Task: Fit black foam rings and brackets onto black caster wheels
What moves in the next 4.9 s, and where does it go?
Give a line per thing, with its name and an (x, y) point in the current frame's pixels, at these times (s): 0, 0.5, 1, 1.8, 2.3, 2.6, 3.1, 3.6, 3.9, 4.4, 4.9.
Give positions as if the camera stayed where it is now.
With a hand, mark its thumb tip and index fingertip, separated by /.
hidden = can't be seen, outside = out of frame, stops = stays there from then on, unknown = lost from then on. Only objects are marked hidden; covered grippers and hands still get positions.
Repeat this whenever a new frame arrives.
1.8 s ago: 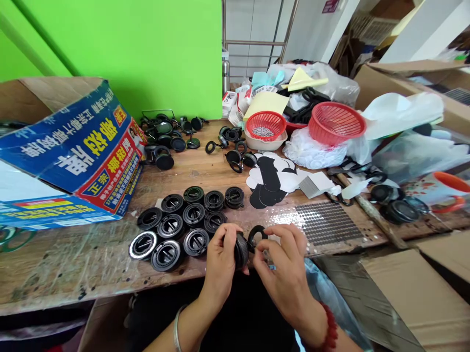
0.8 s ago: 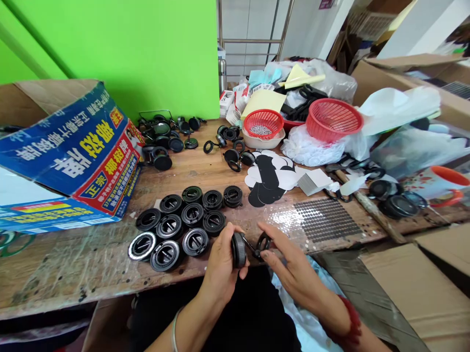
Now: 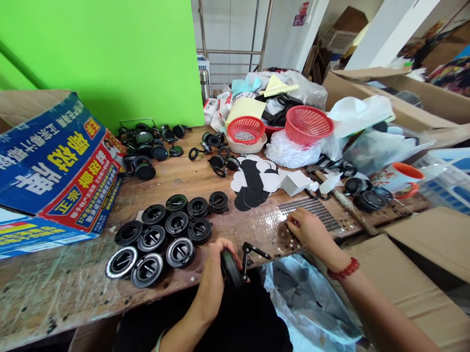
black caster wheel with hinged ring bracket: (231, 268) (224, 262) (225, 263) (219, 263) (224, 266) (221, 261) (225, 267) (224, 270) (223, 271) (213, 269) (210, 274)
left hand: (212, 241)/(235, 258) (215, 228)/(229, 255) (213, 233)/(228, 256) (209, 231)/(221, 254) (220, 231)/(227, 258) (219, 227)/(226, 253) (220, 233)/(227, 258) (218, 235)/(226, 262) (217, 235)/(225, 262) (207, 234)/(216, 261) (205, 236)/(214, 264)
right hand: (291, 220)/(290, 226) (287, 220)/(287, 226) (251, 261)/(248, 272) (246, 286)/(225, 276) (290, 219)/(290, 225) (288, 222)/(288, 227) (250, 247)/(249, 254) (242, 249)/(242, 256) (240, 248)/(239, 256) (238, 262)/(224, 261) (239, 264)/(222, 263)

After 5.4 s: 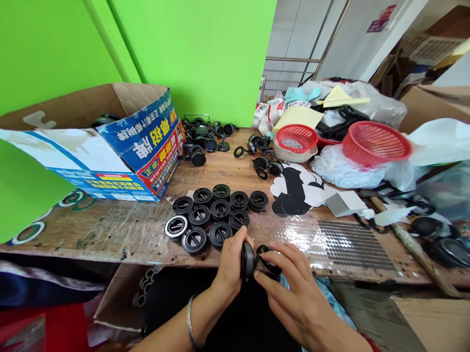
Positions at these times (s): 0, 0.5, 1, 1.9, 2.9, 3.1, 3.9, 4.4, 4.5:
black caster wheel with hinged ring bracket: (248, 261) (244, 267) (248, 284) (254, 218) hidden hidden (265, 218) stops
left hand: (248, 224)/(249, 253) (245, 228)/(251, 256) (243, 247)/(262, 268) (220, 243)/(226, 233) (254, 246)/(261, 228) (253, 248)/(259, 229) (257, 223)/(263, 210) (259, 232)/(264, 217) (260, 234)/(266, 219)
right hand: (277, 288)/(251, 276) (275, 268)/(261, 260) (271, 257)/(255, 255) (251, 211)/(253, 213) (267, 223)/(267, 227) (264, 220)/(265, 225) (263, 202)/(265, 214) (300, 248)/(293, 233) (301, 253)/(294, 235)

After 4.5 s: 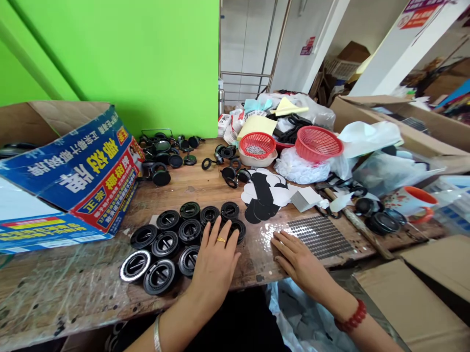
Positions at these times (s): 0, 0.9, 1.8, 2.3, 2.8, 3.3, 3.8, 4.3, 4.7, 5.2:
small white glue bottle: (341, 202) (341, 202) (341, 202) (344, 201) (298, 202) (200, 242) (183, 245) (180, 245) (177, 248) (173, 267)
left hand: (234, 250)/(239, 232) (187, 303)/(201, 296) unknown
right hand: (278, 256)/(269, 241) (262, 200)/(270, 198) (299, 214)/(300, 220) (338, 204)/(349, 207) (283, 216)/(286, 208) (193, 249)/(202, 240) (172, 245)/(183, 245) (171, 243)/(180, 246) (166, 249)/(174, 251) (160, 270)/(172, 273)

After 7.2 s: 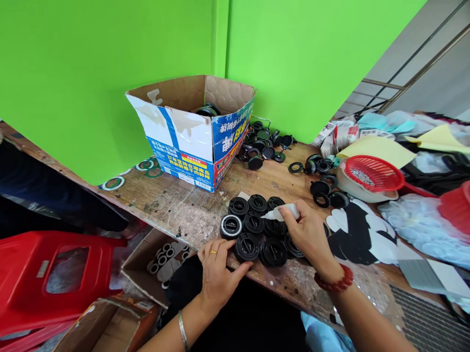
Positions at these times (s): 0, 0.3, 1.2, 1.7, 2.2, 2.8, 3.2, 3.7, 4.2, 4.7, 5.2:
small white glue bottle: (283, 212) (282, 223) (273, 201) (253, 190) (258, 191) (244, 199) (265, 190) (279, 190) (281, 190) (278, 199) (269, 188)
left hand: (246, 257)/(235, 243) (246, 257)/(235, 243) (210, 226)/(214, 221) (216, 197)/(226, 189) (218, 199)/(227, 191) (218, 198)/(226, 190) (218, 198)/(227, 192) (219, 198)/(228, 196) (219, 198)/(227, 192) stops
right hand: (280, 206)/(291, 220) (278, 217)/(286, 229) (273, 192)/(276, 203) (251, 183)/(258, 194) (254, 187)/(262, 194) (240, 195)/(250, 203) (265, 180)/(271, 191) (278, 182)/(284, 193) (279, 182)/(287, 194) (276, 193)/(286, 202) (267, 182)/(276, 190)

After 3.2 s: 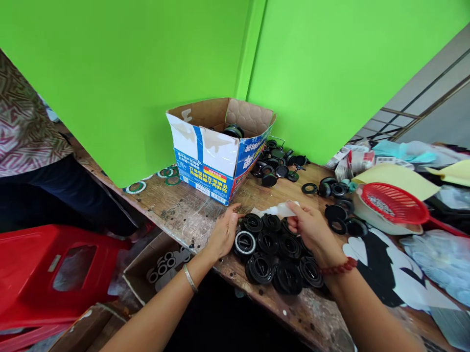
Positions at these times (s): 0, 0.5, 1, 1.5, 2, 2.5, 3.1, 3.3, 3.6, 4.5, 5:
small white glue bottle: (282, 210) (295, 211) (297, 211) (295, 221) (285, 208) (319, 217) (317, 213) (323, 218) (319, 227) (320, 242) (313, 247)
right hand: (284, 200)/(288, 212) (295, 203)/(300, 215) (296, 203)/(303, 216) (293, 214)/(303, 225) (284, 202)/(293, 211) (320, 206)/(322, 219) (315, 206)/(323, 218) (320, 212)/(331, 223) (316, 219)/(327, 231) (322, 232)/(321, 244) (313, 238)/(316, 251)

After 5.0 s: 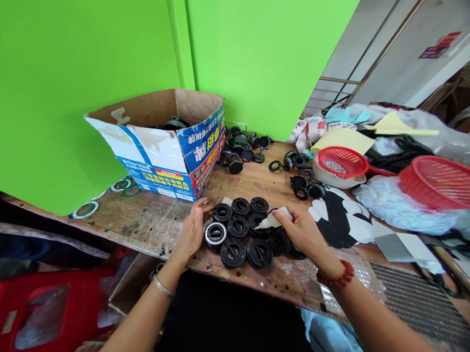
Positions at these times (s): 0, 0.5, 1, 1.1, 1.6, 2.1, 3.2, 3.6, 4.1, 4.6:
small white glue bottle: (275, 219) (270, 207) (285, 218) (285, 222) (304, 225) (306, 224) (296, 226) (288, 248) (276, 248) (281, 232)
right hand: (273, 211)/(279, 222) (267, 203)/(279, 212) (280, 213)/(295, 225) (279, 215)/(293, 227) (304, 217)/(310, 228) (304, 217)/(313, 230) (293, 219)/(304, 232) (285, 239)/(292, 252) (272, 242)/(280, 253) (276, 228)/(286, 239)

